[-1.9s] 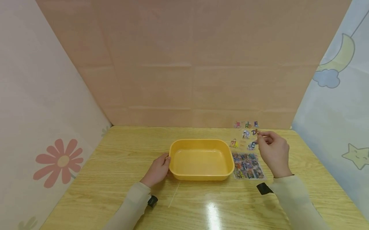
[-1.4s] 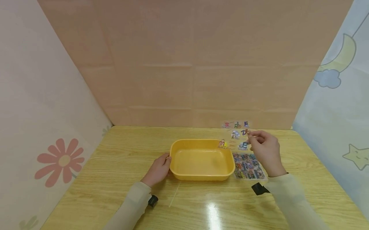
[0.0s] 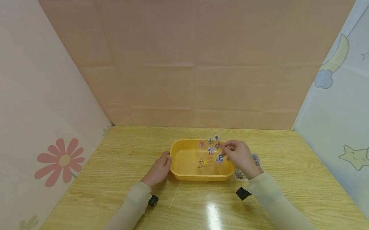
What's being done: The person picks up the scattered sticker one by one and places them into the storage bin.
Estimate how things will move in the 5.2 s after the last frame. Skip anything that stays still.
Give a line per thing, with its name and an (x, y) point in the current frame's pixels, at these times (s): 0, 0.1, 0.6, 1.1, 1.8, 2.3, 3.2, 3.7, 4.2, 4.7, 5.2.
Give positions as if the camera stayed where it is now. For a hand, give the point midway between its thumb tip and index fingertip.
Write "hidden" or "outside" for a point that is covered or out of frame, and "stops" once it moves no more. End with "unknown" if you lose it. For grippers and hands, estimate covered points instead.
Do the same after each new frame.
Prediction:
clear sticker sheet with colorful cartoon characters: (210, 153) (210, 153) (208, 159) (205, 161) (205, 163) (200, 163) stops
right hand: (225, 149) (225, 150) (220, 155) (219, 160) (219, 159) (219, 158) (248, 155) (258, 165) (256, 165) stops

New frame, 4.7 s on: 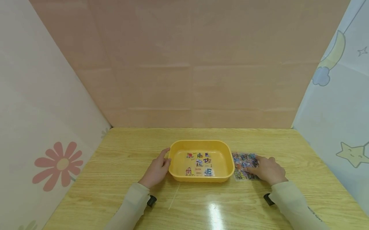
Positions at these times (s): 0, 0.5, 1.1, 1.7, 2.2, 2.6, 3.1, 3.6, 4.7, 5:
clear sticker sheet with bluish cartoon characters: (247, 165) (246, 165) (246, 165) (246, 164) (248, 158) (250, 153) (252, 143) (250, 137) (226, 144) (220, 147)
right hand: (255, 165) (254, 166) (258, 167) (266, 160) (267, 156) (267, 150) (270, 142) (269, 138) (244, 142) (238, 145)

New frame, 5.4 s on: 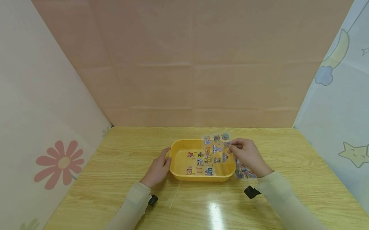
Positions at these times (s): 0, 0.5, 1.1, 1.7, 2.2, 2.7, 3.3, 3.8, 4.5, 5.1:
clear sticker sheet with bluish cartoon characters: (216, 149) (210, 155) (207, 160) (205, 161) (204, 161) (198, 163) stops
clear sticker sheet with small red-brown figures: (246, 170) (246, 170) (246, 170) (246, 170) (246, 170) (246, 170) (246, 170) (246, 170) (247, 162) (246, 161)
right hand: (232, 146) (226, 150) (220, 156) (218, 156) (218, 155) (225, 152) (245, 152) (253, 159) (256, 164) (257, 164)

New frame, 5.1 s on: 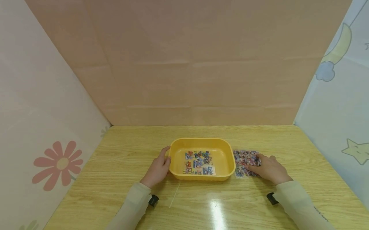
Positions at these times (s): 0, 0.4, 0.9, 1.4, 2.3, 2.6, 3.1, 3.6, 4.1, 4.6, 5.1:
clear sticker sheet with small red-brown figures: (247, 163) (247, 163) (246, 162) (246, 162) (246, 161) (247, 158) (247, 156) (249, 150) (250, 146) (251, 143) (252, 140)
right hand: (257, 162) (257, 162) (255, 162) (256, 164) (264, 161) (266, 158) (267, 154) (269, 150) (270, 147) (273, 144) (274, 141)

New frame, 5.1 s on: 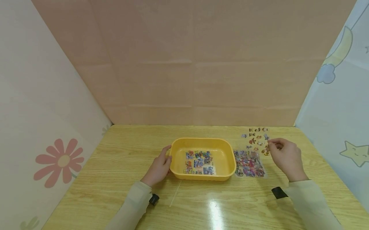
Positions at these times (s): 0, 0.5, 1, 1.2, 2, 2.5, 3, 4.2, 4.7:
clear sticker sheet with small red-brown figures: (255, 141) (254, 138) (252, 135) (250, 136) (236, 141) (227, 145) (220, 148) (207, 156) (205, 159)
right hand: (274, 142) (274, 140) (273, 138) (271, 138) (254, 141) (244, 144) (235, 147) (221, 154) (218, 156)

